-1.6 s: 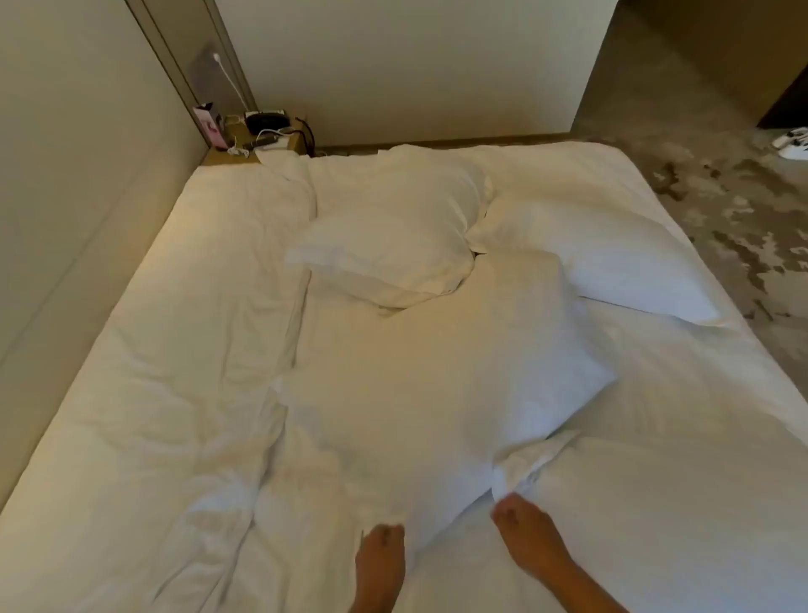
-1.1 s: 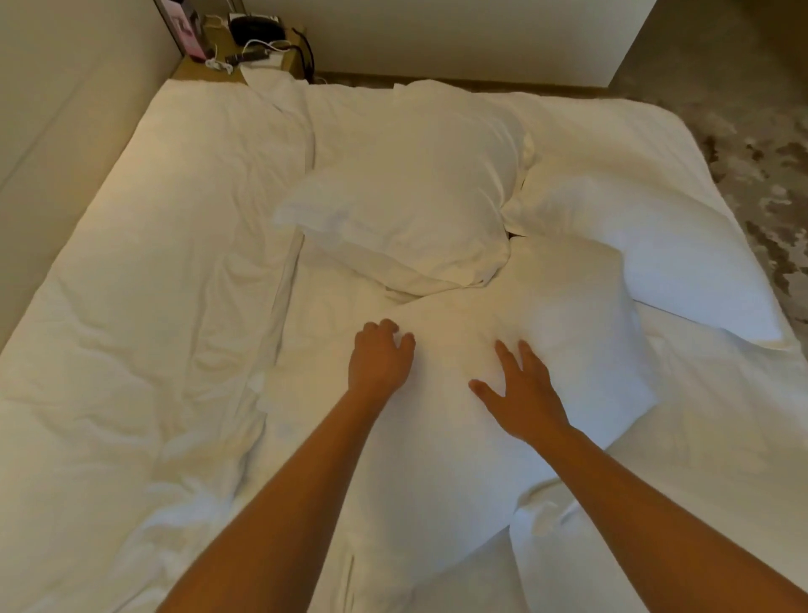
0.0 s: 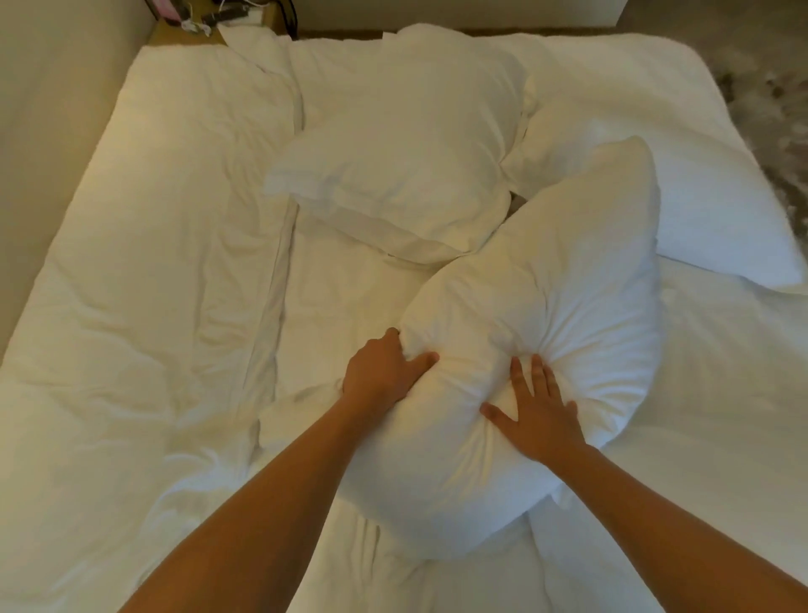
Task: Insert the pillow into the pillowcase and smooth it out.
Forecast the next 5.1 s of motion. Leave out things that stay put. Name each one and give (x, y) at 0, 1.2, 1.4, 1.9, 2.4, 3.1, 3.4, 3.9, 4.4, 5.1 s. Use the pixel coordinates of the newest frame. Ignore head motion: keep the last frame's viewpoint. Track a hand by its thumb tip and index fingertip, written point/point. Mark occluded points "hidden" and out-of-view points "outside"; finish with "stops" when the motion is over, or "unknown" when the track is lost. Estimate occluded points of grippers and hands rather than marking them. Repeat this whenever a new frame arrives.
large white pillow: (492, 367) outside outside outside outside outside outside outside outside hidden
left hand: (437, 353)/(398, 347) outside outside outside outside outside outside outside outside unknown
right hand: (483, 404)/(517, 357) outside outside outside outside outside outside outside outside unknown

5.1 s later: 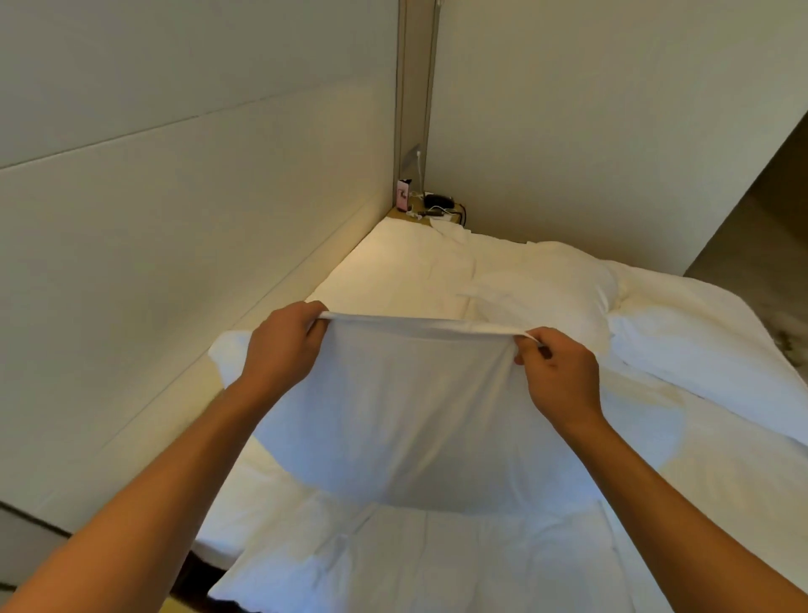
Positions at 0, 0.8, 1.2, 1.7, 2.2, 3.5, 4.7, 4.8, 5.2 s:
large white pillow: (436, 411) (331, 441) (353, 411) (374, 385) (370, 385) (285, 283) (290, 291) (290, 283) (287, 291)
left hand: (319, 313)/(327, 322) (258, 389)/(255, 403) (264, 356)/(258, 368) (274, 342)/(263, 359) (271, 344)/(263, 359) (151, 297)/(162, 307) (211, 291)/(209, 308) (209, 282)/(209, 300) (210, 296)/(216, 308)
right hand: (526, 335)/(519, 353) (430, 396)/(443, 402) (445, 364)/(453, 373) (438, 335)/(447, 349) (438, 344)/(444, 350) (360, 239)/(356, 243) (356, 252)/(359, 257) (355, 242)/(357, 245) (338, 244)/(340, 251)

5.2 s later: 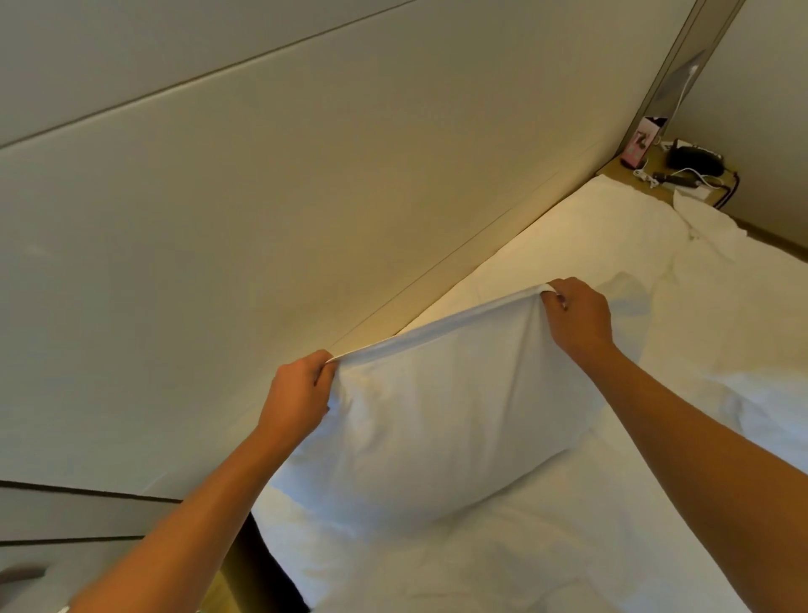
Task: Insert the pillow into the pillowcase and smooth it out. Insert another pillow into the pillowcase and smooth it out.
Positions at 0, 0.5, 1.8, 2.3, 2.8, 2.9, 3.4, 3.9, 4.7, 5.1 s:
large white pillow: (448, 404) (397, 345) (404, 324) stops
left hand: (330, 359)/(335, 379) (270, 294)/(272, 319) (549, 575)/(546, 537) outside outside outside outside outside outside outside
right hand: (551, 289)/(548, 295) (469, 201)/(467, 214) outside outside outside outside outside outside outside outside

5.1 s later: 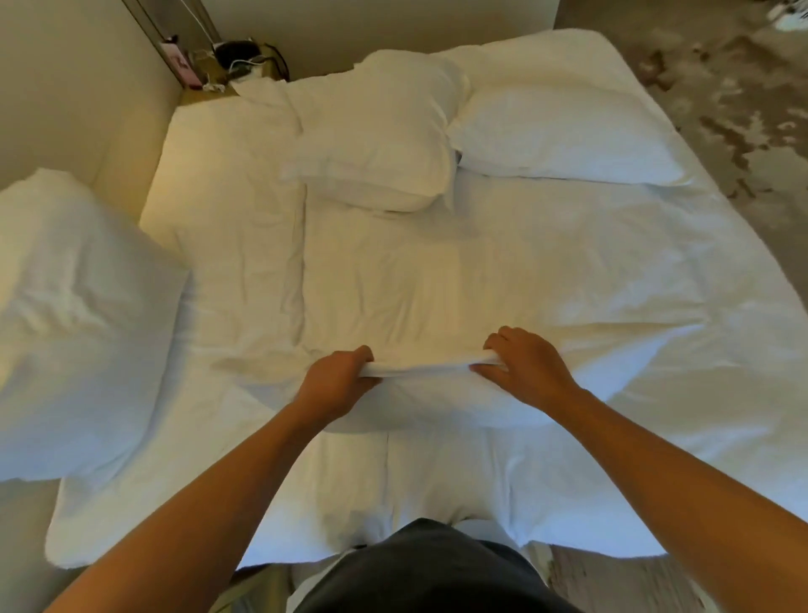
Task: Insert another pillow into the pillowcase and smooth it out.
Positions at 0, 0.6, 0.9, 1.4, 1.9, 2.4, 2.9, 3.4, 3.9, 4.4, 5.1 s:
white pillow: (448, 386) (447, 370) (446, 368) (445, 378) (445, 374) (447, 370) (358, 333) (266, 371) (281, 399) (279, 397) (275, 390)
left hand: (381, 375)/(369, 365) (350, 338)/(350, 344) (351, 335)/(352, 343) (349, 351)/(353, 359) (335, 342)/(332, 362) (312, 345)/(312, 365) (133, 319)/(149, 332) (5, 417)/(23, 432) (70, 428)/(77, 443) (84, 423)/(89, 443) (77, 408)/(86, 424)
right hand: (472, 365)/(492, 355) (514, 331)/(517, 332) (519, 325)/(523, 337) (505, 338)/(519, 338) (517, 328)/(524, 341) (520, 331)/(509, 344) (399, 254)/(391, 277) (248, 307)/(249, 327) (240, 331)/(257, 343) (261, 329)/(271, 332) (263, 301)/(275, 311)

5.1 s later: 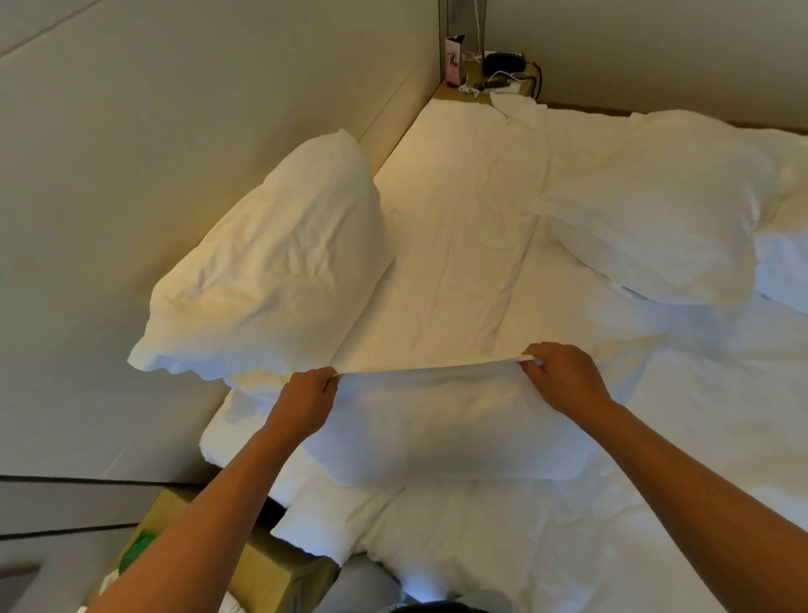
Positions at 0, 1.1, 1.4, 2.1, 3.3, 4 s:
white pillow: (442, 417) (326, 301) (323, 284) (332, 280) (320, 285) (294, 263)
left hand: (331, 378)/(331, 396) (277, 338)/(284, 353) (269, 305)/(275, 321) (308, 318)/(320, 328) (361, 373)/(354, 335) (308, 348)/(304, 306)
right hand: (527, 358)/(531, 373) (432, 222)/(428, 225) (406, 189)/(405, 195) (417, 213)/(418, 223) (377, 308)/(411, 298) (336, 290)/(373, 284)

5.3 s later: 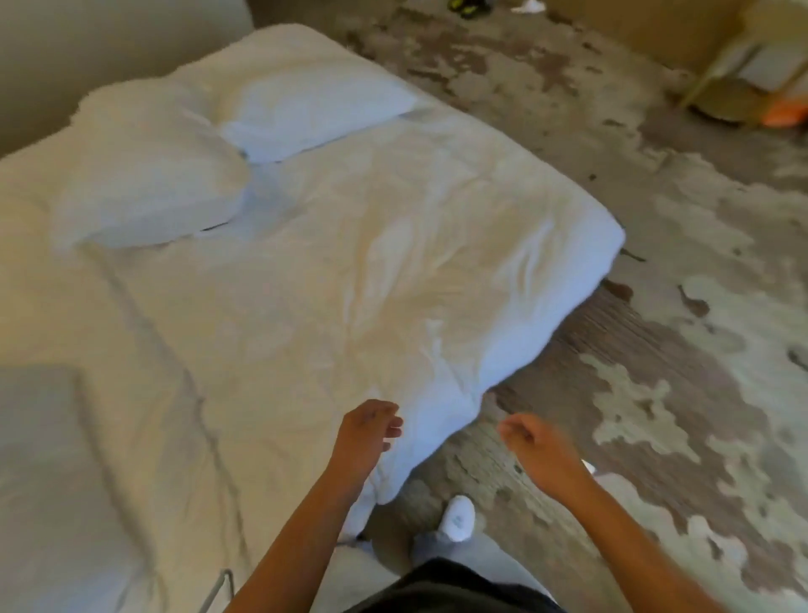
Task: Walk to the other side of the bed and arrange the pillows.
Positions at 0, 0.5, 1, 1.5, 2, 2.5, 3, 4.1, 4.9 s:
left hand: (390, 412)/(397, 416) (607, 379)/(605, 390) (740, 240)/(741, 250) outside (728, 51)/(735, 56) outside outside outside outside
right hand: (501, 428)/(497, 431) (692, 402)/(680, 409) (786, 269)/(781, 269) outside (759, 25)/(755, 31) outside outside outside outside

